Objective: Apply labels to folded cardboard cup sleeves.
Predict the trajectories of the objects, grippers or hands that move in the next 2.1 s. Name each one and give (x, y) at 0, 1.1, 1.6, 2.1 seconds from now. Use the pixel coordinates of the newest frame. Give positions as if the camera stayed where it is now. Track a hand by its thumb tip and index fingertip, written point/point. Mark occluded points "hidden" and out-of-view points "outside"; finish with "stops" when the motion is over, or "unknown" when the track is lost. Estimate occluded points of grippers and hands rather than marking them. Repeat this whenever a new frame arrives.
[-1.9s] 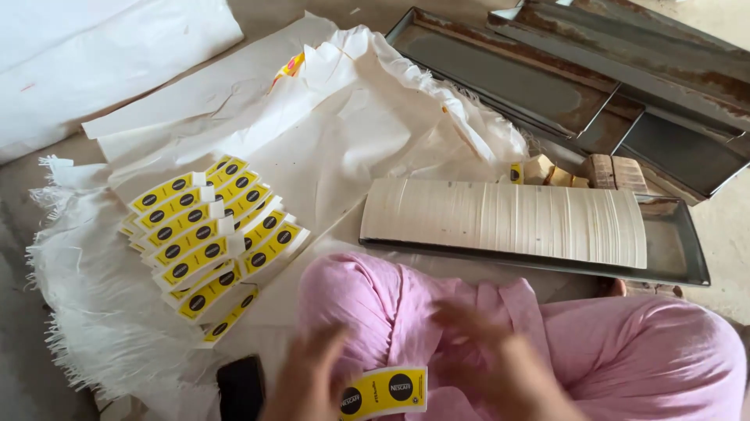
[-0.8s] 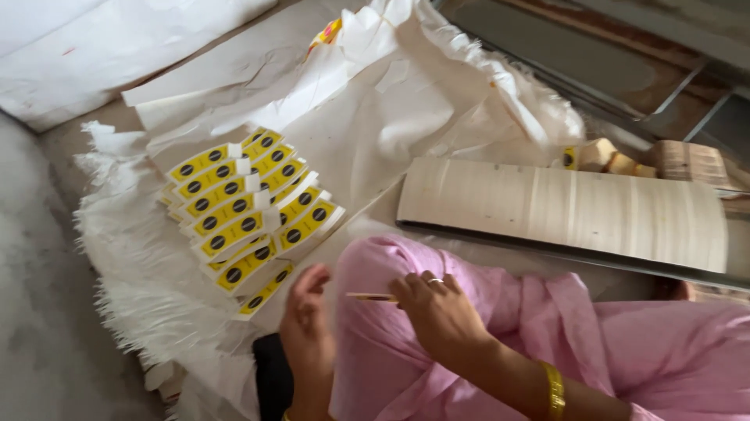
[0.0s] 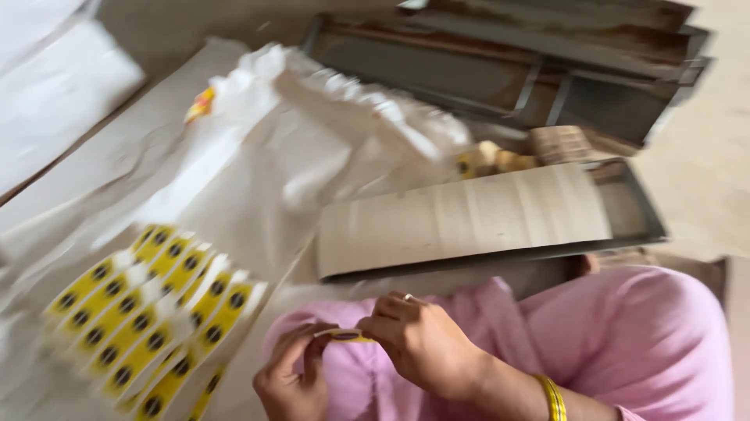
thin stack of yellow Nescafe sleeves: (349, 336) (621, 196) (614, 193) hidden
left hand: (322, 335)/(323, 322) (645, 237)/(643, 188) (655, 249)/(643, 189) (289, 307)/(275, 295)
right hand: (384, 336)/(366, 323) (610, 188)/(603, 183) (598, 195)/(593, 196) (558, 169)/(549, 174)

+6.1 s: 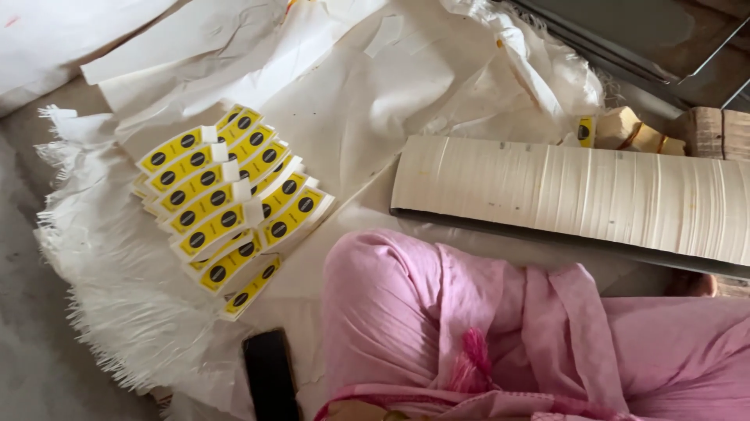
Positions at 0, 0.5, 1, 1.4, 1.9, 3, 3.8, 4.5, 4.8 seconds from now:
fan-shaped strip of joined yellow Nescafe sleeves: (193, 191) (193, 191) (193, 191) (193, 191) (193, 191) (193, 191) (208, 200) (235, 218) (261, 207)

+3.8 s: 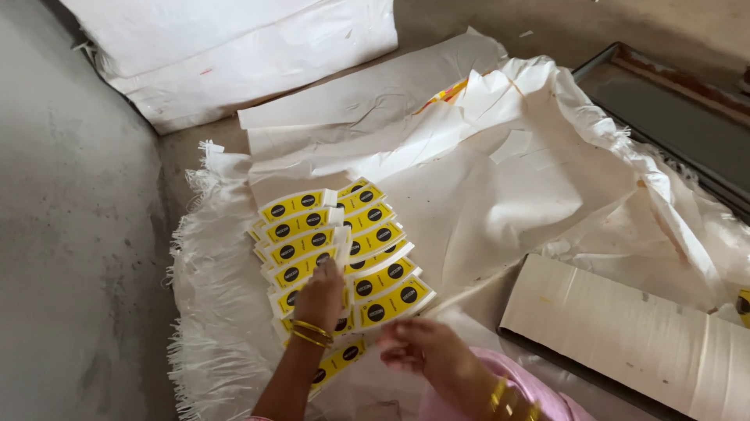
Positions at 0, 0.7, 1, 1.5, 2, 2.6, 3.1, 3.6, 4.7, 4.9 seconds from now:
fan-shaped strip of joined yellow Nescafe sleeves: (304, 248) (322, 267) (363, 273) outside outside outside outside outside outside outside
left hand: (335, 276)/(325, 262) (332, 335)/(324, 295) (346, 348)/(348, 313) outside outside outside outside outside/(546, 398) outside/(560, 411) outside/(553, 408)
right hand: (400, 326)/(386, 330) (342, 264)/(341, 256) (403, 295)/(398, 277) outside outside outside outside outside outside outside

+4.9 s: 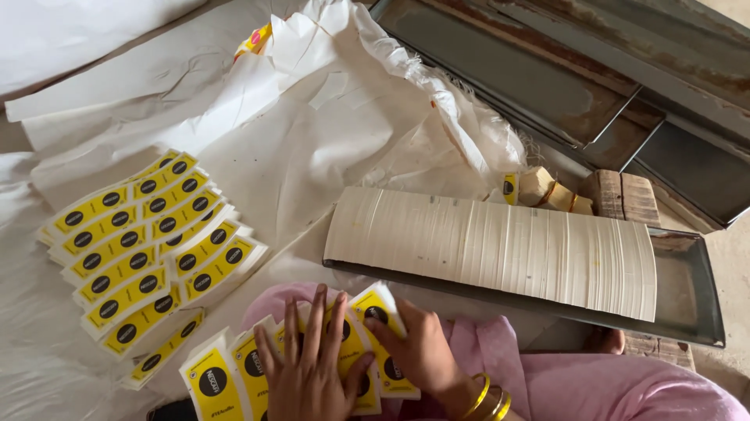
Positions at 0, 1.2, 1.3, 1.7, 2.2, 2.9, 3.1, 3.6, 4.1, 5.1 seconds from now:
fan-shaped strip of joined yellow Nescafe sleeves: (302, 360) (317, 367) (313, 366) (316, 366) (325, 361) (330, 368) (340, 362) (332, 358) (320, 369) (289, 375)
thick stack of yellow Nescafe sleeves: hidden hidden hidden hidden hidden hidden hidden hidden (403, 345) (493, 305)
left hand: (374, 351)/(338, 293) (369, 348)/(336, 295) (366, 346)/(334, 294) (356, 341)/(331, 293) (366, 345)/(352, 298) (259, 386)/(272, 369) (286, 386)/(273, 368) (252, 374)/(237, 341) (372, 335)/(366, 285) (355, 330)/(350, 283)
right hand: (369, 322)/(378, 319) (385, 316)/(375, 321) (386, 315)/(380, 326) (389, 316)/(388, 326) (382, 321)/(386, 320) (380, 351)/(373, 334) (377, 360)/(379, 341) (393, 327)/(388, 327) (387, 310)/(381, 306) (489, 310)/(482, 294)

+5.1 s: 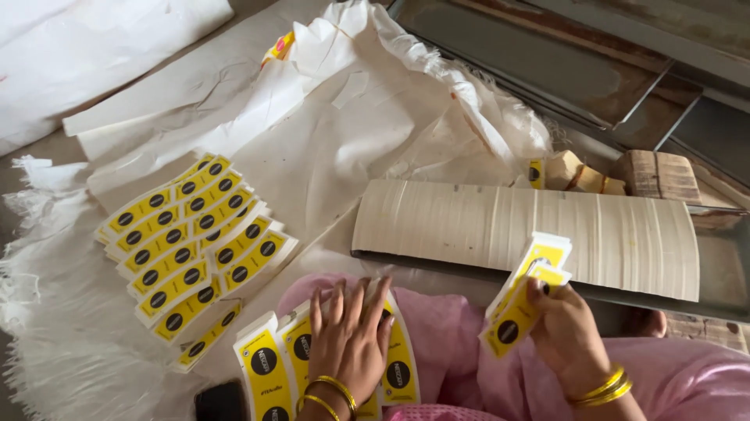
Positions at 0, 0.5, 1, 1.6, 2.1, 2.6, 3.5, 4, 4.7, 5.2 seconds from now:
fan-shaped strip of joined yellow Nescafe sleeves: (326, 363) (365, 316) stops
thick stack of yellow Nescafe sleeves: (525, 295) (484, 339) outside outside outside outside outside outside outside (689, 238)
left hand: (389, 317)/(383, 272) (439, 351)/(451, 320) (727, 362)/(739, 356) outside outside (681, 386)/(716, 367) (723, 364)/(708, 323) outside outside (660, 236)/(659, 212)
right hand: (521, 299)/(513, 284) (513, 362)/(488, 322) outside outside outside outside outside outside outside (713, 242)/(719, 245)

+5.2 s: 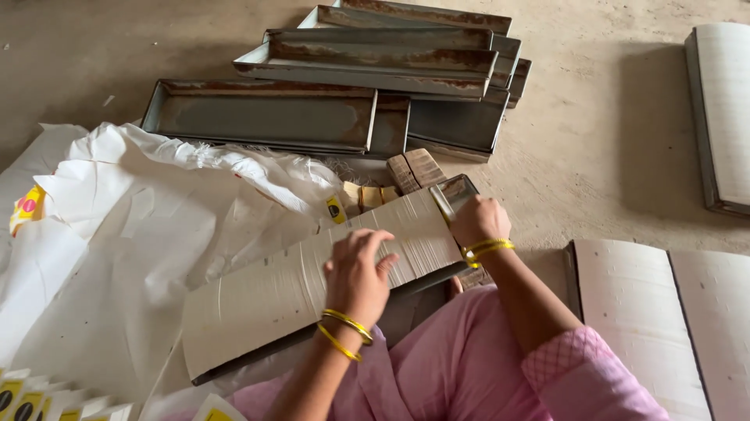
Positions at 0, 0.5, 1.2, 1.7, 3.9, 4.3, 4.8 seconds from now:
fan-shaped strip of joined yellow Nescafe sleeves: (218, 410) (218, 410) (218, 410) outside outside outside outside
metal tray with a row of stacked sleeves: (337, 278) (337, 278) (355, 268) (364, 280) (364, 280) (364, 280) (332, 294)
left hand: (399, 253)/(389, 233) (463, 259)/(447, 219) (244, 316)/(216, 304) outside outside outside (417, 306)/(417, 298)
right hand: (463, 217)/(469, 216) (462, 206)/(458, 207) (496, 225)/(500, 223) (373, 273)/(352, 275) outside outside (491, 309)/(544, 264)

